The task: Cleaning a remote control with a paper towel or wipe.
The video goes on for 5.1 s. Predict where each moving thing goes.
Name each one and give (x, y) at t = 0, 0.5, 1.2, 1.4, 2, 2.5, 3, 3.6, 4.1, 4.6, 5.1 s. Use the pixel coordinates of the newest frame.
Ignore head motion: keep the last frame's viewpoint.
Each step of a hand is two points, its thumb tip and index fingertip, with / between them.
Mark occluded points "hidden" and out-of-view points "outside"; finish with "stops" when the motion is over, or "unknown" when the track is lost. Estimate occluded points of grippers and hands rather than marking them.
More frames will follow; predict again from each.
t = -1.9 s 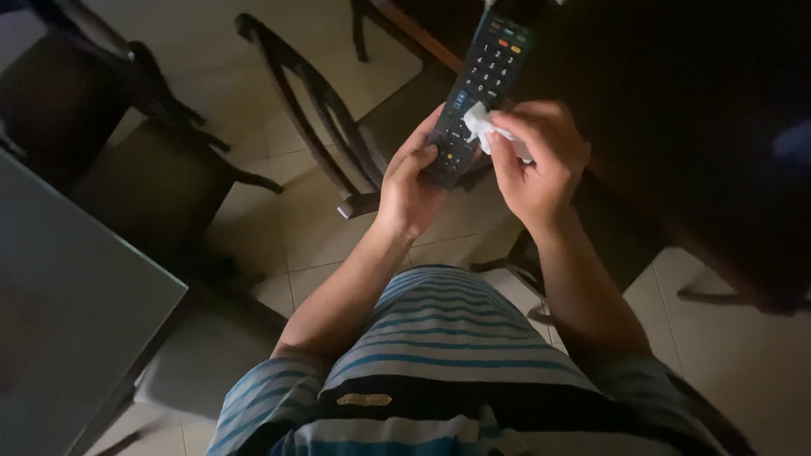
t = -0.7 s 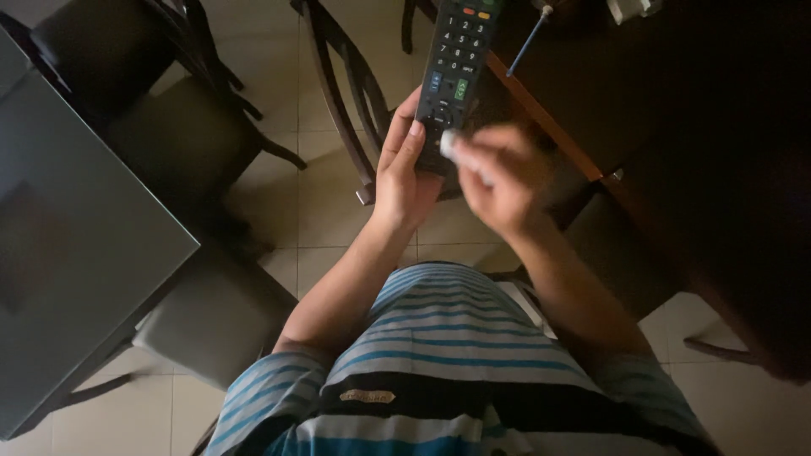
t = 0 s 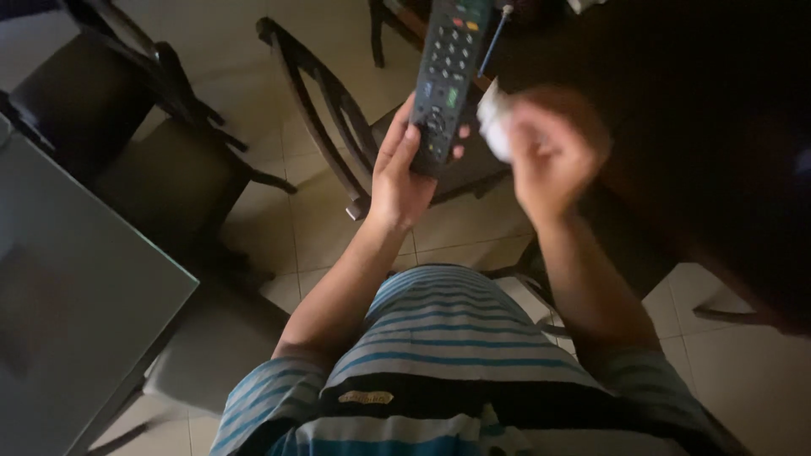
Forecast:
black remote control: (446, 79) (477, 95) (467, 85) (467, 80) (451, 85) (447, 100) (443, 111) (435, 104) (448, 112) (447, 115) (454, 131)
crumpled white wipe: (494, 123) (454, 113) (552, 61) (504, 31) (469, 71) (465, 107) (430, 132) (411, 138) (454, 113) (481, 88) (503, 99)
left hand: (413, 129)/(424, 89) (435, 140)/(440, 104) (414, 106)/(449, 81) (419, 105)/(450, 79) (403, 94)/(434, 72) (411, 117)/(430, 93) (413, 126)/(426, 104) (408, 121)/(418, 99) (417, 127)/(428, 107) (420, 129)/(431, 106) (427, 142)/(437, 124)
right hand: (514, 125)/(519, 113) (474, 128)/(468, 118) (569, 56)/(580, 47) (513, 47)/(523, 35) (477, 87)/(483, 74) (471, 126)/(476, 118) (440, 150)/(443, 144) (428, 154)/(428, 147) (464, 128)/(466, 124) (486, 114)/(489, 108) (491, 124)/(497, 117)

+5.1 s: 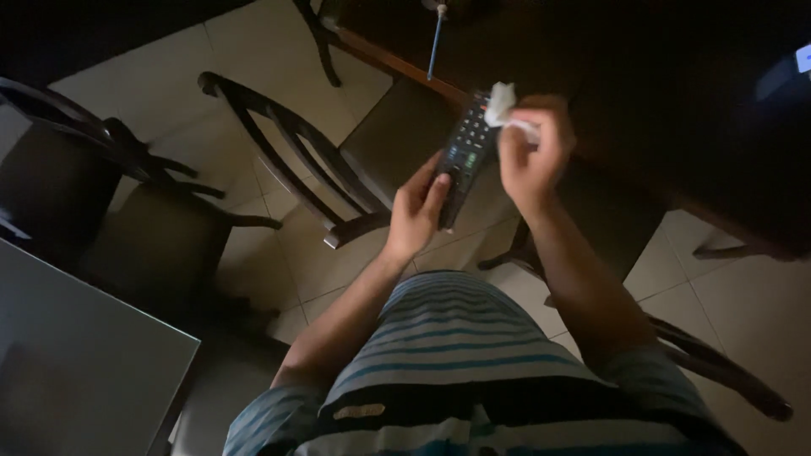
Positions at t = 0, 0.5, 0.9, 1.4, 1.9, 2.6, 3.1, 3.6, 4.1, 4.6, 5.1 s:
black remote control: (466, 155) (474, 151) (464, 149) (433, 136) (439, 146) (441, 156) (442, 159) (446, 163) (447, 159) (445, 155) (444, 152)
crumpled white wipe: (504, 109) (521, 107) (491, 137) (424, 206) (427, 212) (473, 124) (481, 121) (482, 138) (471, 149) (450, 177) (453, 169)
left hand: (444, 175)/(446, 151) (449, 175)/(452, 147) (440, 172)/(442, 143) (417, 168)/(412, 139) (421, 179)/(416, 149) (418, 180)/(418, 156) (419, 185)/(418, 161) (425, 188)/(424, 164) (425, 187)/(420, 159) (422, 183)/(421, 163) (424, 183)/(422, 155)
right hand: (500, 135)/(504, 128) (514, 130)/(520, 122) (502, 147)/(502, 141) (430, 216)/(435, 204) (443, 213)/(442, 204) (478, 142)/(477, 133) (487, 138)/(486, 136) (492, 147)/(493, 140) (493, 153)/(498, 145) (459, 192)/(453, 186) (467, 181)/(465, 172)

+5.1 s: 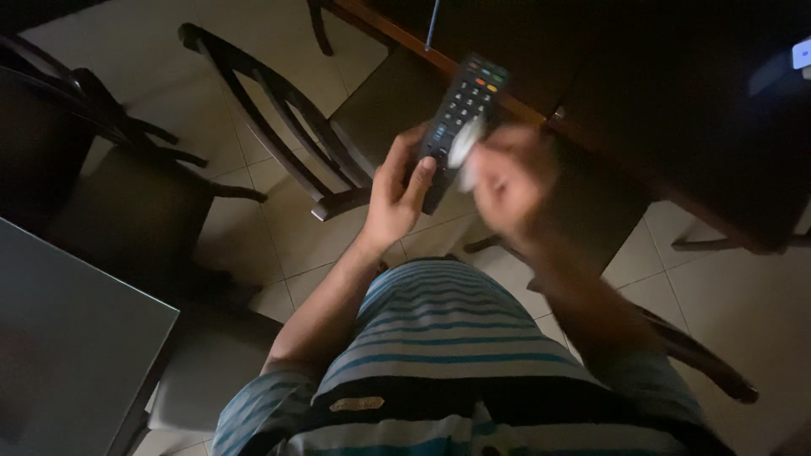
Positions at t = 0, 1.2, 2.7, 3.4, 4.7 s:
crumpled white wipe: (465, 147) (453, 171) (491, 122) (528, 118) (469, 156)
right hand: (477, 161)/(476, 151) (456, 191)/(458, 186) (489, 151)/(493, 142) (550, 117)/(558, 109) (475, 167)/(480, 148)

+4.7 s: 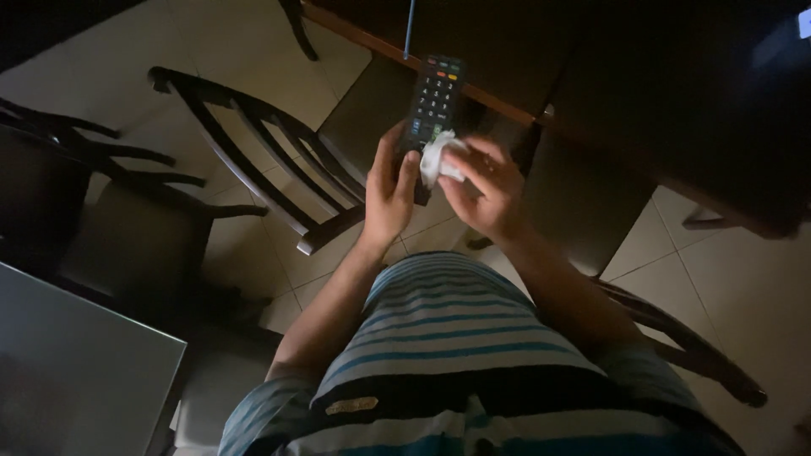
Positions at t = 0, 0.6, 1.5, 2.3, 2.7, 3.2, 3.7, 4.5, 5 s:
black remote control: (428, 124) (423, 123) (414, 123) (422, 136) (429, 161) (431, 155) (439, 156) (442, 142) (443, 150)
crumpled white wipe: (440, 157) (423, 175) (417, 186) (433, 141) (426, 120) (427, 136) (434, 144) (426, 173) (428, 177)
left hand: (415, 154)/(409, 124) (408, 155)/(402, 127) (416, 163)/(402, 123) (395, 161)/(435, 174) (401, 168)/(442, 192) (398, 168)/(438, 190) (410, 168)/(445, 190) stops
right hand: (449, 166)/(449, 148) (428, 183)/(432, 174) (430, 170)/(433, 161) (442, 149)/(440, 142) (439, 126)/(434, 117) (443, 143)/(436, 135) (465, 103)/(463, 97) (454, 129)/(454, 123) (440, 174)/(439, 170)

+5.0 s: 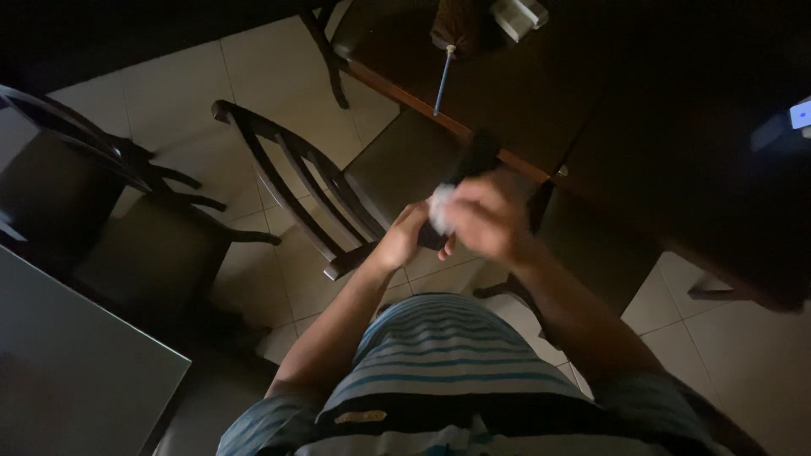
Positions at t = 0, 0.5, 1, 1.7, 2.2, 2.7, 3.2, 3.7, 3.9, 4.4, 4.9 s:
black remote control: (460, 186) (456, 185) (459, 179) (460, 185) (460, 182) (459, 182) (448, 172) (442, 160) (446, 162) (459, 174) (469, 179)
crumpled white wipe: (442, 208) (479, 146) (440, 205) (469, 159) (474, 150) (471, 150) (472, 166) (450, 191) (454, 194) (475, 179) (475, 186)
left hand: (430, 197)/(456, 223) (424, 186)/(459, 215) (423, 190)/(451, 217) (430, 185)/(459, 216) (412, 178)/(459, 212) (411, 178)/(457, 212) (412, 176)/(457, 192) (418, 167)/(446, 172) (420, 167)/(446, 172) (432, 177)/(456, 189) (440, 179)/(465, 204)
right hand: (454, 207)/(454, 203) (471, 168)/(474, 166) (446, 200)/(446, 196) (479, 165)/(472, 154) (483, 159)/(472, 146) (482, 151)/(476, 134) (482, 167)/(484, 151) (457, 195)/(460, 184) (457, 205)/(459, 197) (477, 192)/(476, 184) (474, 195)/(478, 191)

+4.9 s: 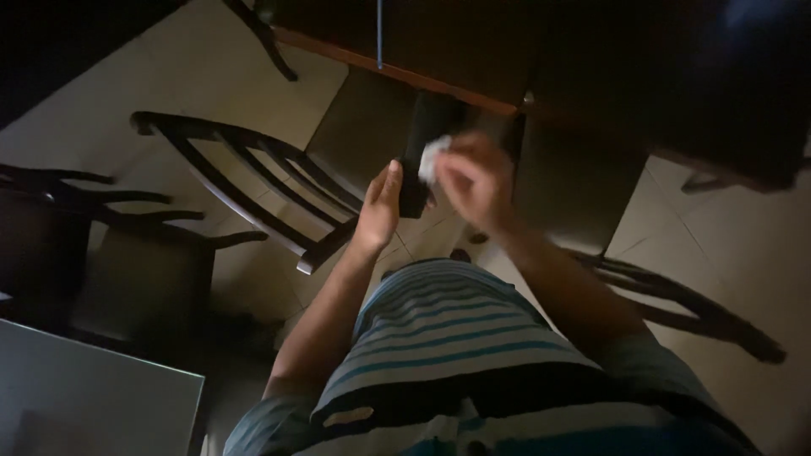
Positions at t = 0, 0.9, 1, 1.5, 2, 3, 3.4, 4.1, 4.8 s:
black remote control: (424, 152) (441, 164) (444, 151) (427, 160) (422, 149) (429, 151) (423, 141) (423, 130) (430, 133)
crumpled white wipe: (432, 158) (453, 133) (427, 162) (442, 129) (432, 163) (434, 196) (423, 202) (430, 143) (434, 177)
left hand: (394, 160)/(427, 179) (420, 173)/(443, 186) (417, 175)/(436, 185) (431, 186)/(416, 142) (410, 177)/(403, 140) (405, 172)/(407, 137) (400, 164)/(404, 132) (399, 154)/(403, 125) (411, 156)/(406, 118)
right hand: (434, 168)/(436, 163) (462, 134)/(463, 123) (440, 166)/(440, 155) (445, 137)/(444, 130) (444, 161)/(438, 153) (438, 205)/(432, 197) (434, 210)/(427, 197) (441, 141)/(433, 131) (438, 183)/(435, 174)

